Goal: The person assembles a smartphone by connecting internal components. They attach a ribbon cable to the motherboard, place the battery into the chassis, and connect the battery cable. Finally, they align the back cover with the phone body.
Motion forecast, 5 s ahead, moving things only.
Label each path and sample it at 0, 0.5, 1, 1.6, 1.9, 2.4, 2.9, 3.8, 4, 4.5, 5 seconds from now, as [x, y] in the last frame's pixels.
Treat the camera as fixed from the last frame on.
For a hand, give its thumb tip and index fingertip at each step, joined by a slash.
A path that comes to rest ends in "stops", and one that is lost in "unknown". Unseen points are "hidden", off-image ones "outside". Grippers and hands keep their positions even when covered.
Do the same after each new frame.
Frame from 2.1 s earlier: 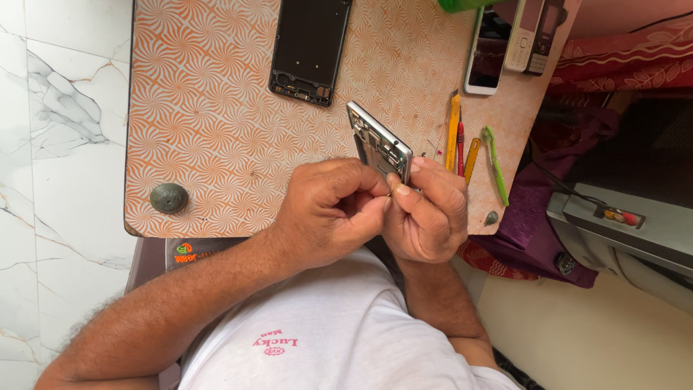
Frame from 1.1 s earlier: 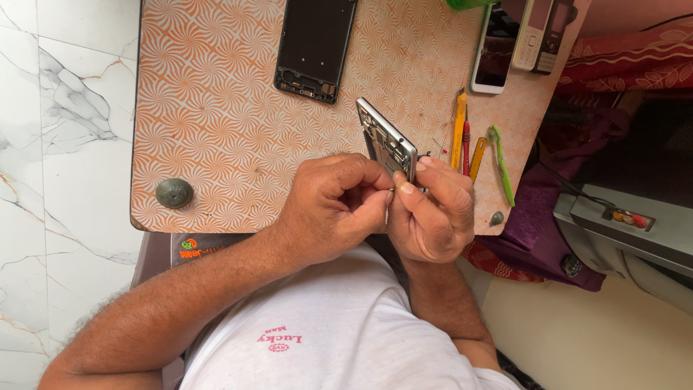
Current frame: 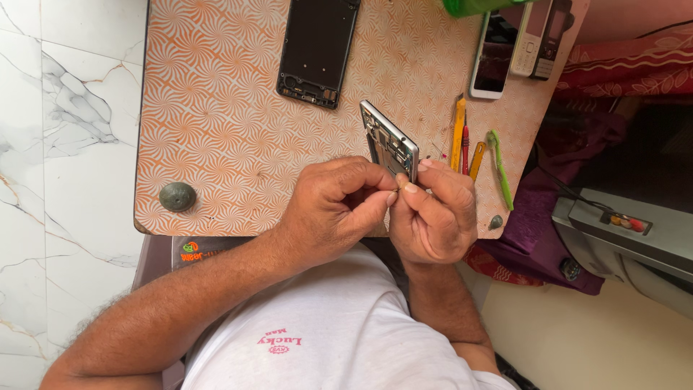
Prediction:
open smartphone body with exposed motherboard: [390, 153] [389, 152] [388, 153] [388, 151] [385, 151] [403, 172] [390, 172] [390, 178] stops
left hand: [390, 196]/[390, 191] [387, 195]/[388, 190] [389, 195]/[390, 191] [387, 192]/[390, 191] [387, 192]/[388, 191] [378, 179]/[352, 122] [378, 178]/[393, 150] [381, 182]/[397, 151] [382, 182]/[395, 149] stops
right hand: [394, 174]/[409, 187] [395, 173]/[408, 185] [394, 174]/[408, 186] [394, 172]/[407, 184] [393, 170]/[407, 185] [428, 176]/[446, 174] [417, 181]/[432, 167] [420, 175]/[430, 163] [423, 175]/[431, 161] [416, 173]/[429, 161] [421, 155]/[431, 139]

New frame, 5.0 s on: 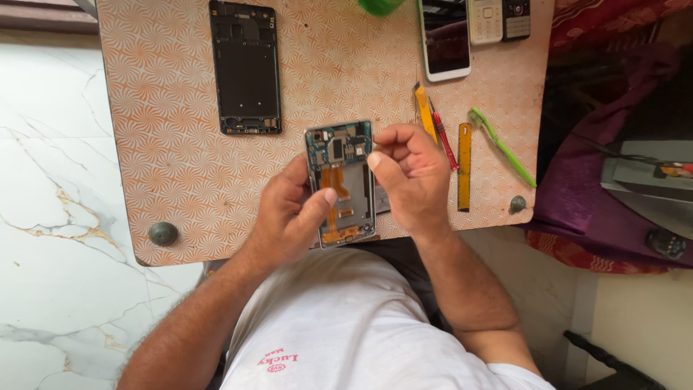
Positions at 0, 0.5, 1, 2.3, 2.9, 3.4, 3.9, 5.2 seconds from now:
open smartphone body with exposed motherboard: [342, 185] [335, 184] [334, 184] [319, 173] [300, 159] [314, 147] [315, 147] [325, 151]
phone battery with white label: [383, 197] [383, 197] [383, 197] [386, 186] [398, 186] [327, 179] [326, 174] [326, 170]
left hand: [330, 192]/[339, 160] [319, 190]/[321, 141] [320, 190]/[323, 140] [307, 172]/[315, 145] [258, 154]/[302, 132] [273, 161]/[308, 127] [276, 160]/[311, 130] [320, 182]/[322, 135]
right hand: [373, 156]/[378, 137] [370, 161]/[371, 142] [376, 178]/[375, 148] [363, 197]/[398, 160] [414, 185]/[410, 169] [345, 177]/[351, 150] [341, 174]/[348, 146] [338, 173]/[353, 135]

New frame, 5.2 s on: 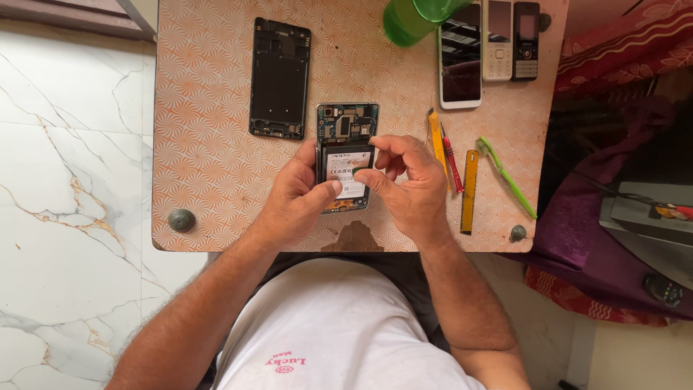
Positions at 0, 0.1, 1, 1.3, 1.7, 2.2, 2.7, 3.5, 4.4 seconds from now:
open smartphone body with exposed motherboard: [345, 158] [345, 158] [344, 153] [343, 160] [346, 169] [342, 170] [344, 172] [338, 168] [357, 189]
phone battery with white label: [346, 172] [347, 172] [345, 166] [342, 172] [343, 183] [340, 182] [340, 183] [336, 179] [352, 203]
left hand: [338, 185]/[343, 144] [337, 187]/[344, 146] [338, 180]/[337, 133] [341, 180]/[340, 139] [340, 189]/[343, 150] [338, 188]/[340, 150] [339, 187]/[343, 153] [330, 179]/[337, 150] [343, 201]/[360, 169]
right hand: [356, 178]/[373, 144] [356, 178]/[373, 145] [365, 194]/[381, 152] [357, 192]/[371, 152] [374, 177]/[370, 154] [372, 182]/[368, 154] [376, 188]/[369, 155] [376, 185]/[365, 155] [402, 182]/[393, 188]

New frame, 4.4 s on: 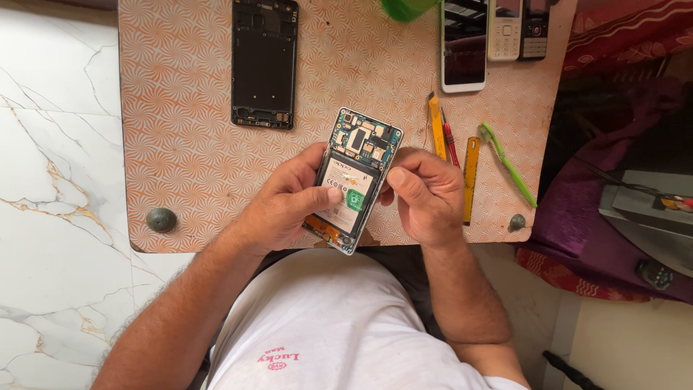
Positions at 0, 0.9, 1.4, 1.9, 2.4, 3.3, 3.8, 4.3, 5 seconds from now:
left hand: [337, 194]/[354, 156] [345, 189]/[350, 157] [343, 179]/[340, 168] [346, 181]/[344, 168] [345, 182]/[339, 170] [345, 185]/[334, 175] [344, 185]/[337, 172] [344, 182]/[337, 171] [343, 183]/[338, 163]
right hand: [401, 174]/[391, 179] [373, 177]/[378, 159] [381, 169]/[375, 158] [383, 164]/[378, 159] [381, 164]/[376, 159] [381, 166]/[371, 149] [380, 166]/[374, 153] [378, 164]/[369, 148] [380, 166]/[369, 149]

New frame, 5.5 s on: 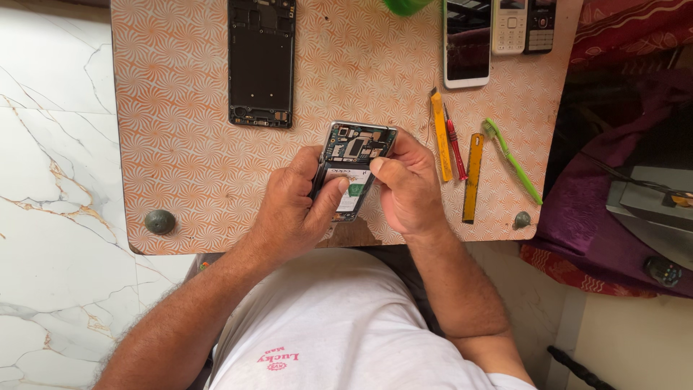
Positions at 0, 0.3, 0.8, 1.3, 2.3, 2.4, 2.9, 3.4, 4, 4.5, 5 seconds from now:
open smartphone body with exposed motherboard: [351, 171] [349, 170] [337, 175] [336, 174] [335, 174] [334, 174] [335, 175] [336, 173] stops
left hand: [342, 179]/[334, 168] [344, 182]/[336, 168] [348, 162]/[325, 134] [349, 161]/[325, 132] [349, 159]/[323, 130] [349, 160]/[323, 131] [350, 161]/[322, 131] [346, 160]/[323, 126] [342, 163]/[322, 126] [340, 163]/[324, 125] [341, 163]/[331, 126]
right hand: [375, 162]/[369, 146] [375, 163]/[368, 149] [360, 165]/[359, 163] [369, 167]/[358, 159] [364, 162]/[360, 163] [364, 162]/[360, 164] [363, 162]/[361, 166] [367, 158]/[357, 157] [367, 168]/[358, 157] [373, 165]/[360, 158] [368, 159]/[359, 154]

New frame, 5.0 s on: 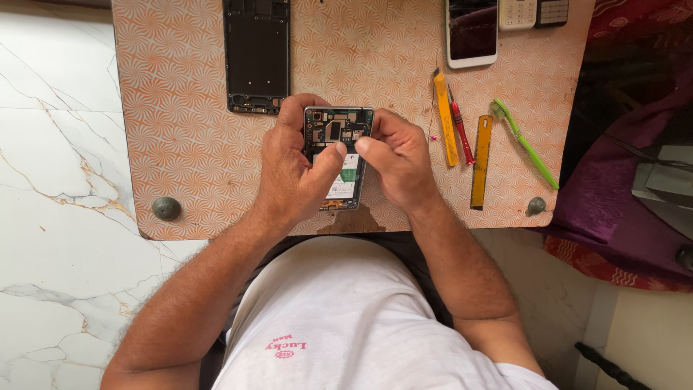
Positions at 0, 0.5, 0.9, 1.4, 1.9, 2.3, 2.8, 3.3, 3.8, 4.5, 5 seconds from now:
left hand: [335, 146]/[324, 109] [341, 143]/[319, 108] [327, 141]/[320, 108] [324, 148]/[321, 114] [340, 145]/[318, 110] [342, 149]/[319, 109] [342, 146]/[316, 110] [343, 146]/[316, 113] [345, 151]/[318, 123] [347, 145]/[319, 119] [346, 145]/[321, 110]
right hand: [365, 142]/[356, 137] [366, 146]/[350, 136] [364, 145]/[349, 133] [362, 145]/[353, 137] [360, 153]/[354, 146] [360, 150]/[354, 143] [359, 148]/[351, 142] [360, 150]/[352, 146] [357, 155]/[355, 153] [358, 148]/[354, 148] [357, 143]/[353, 140]

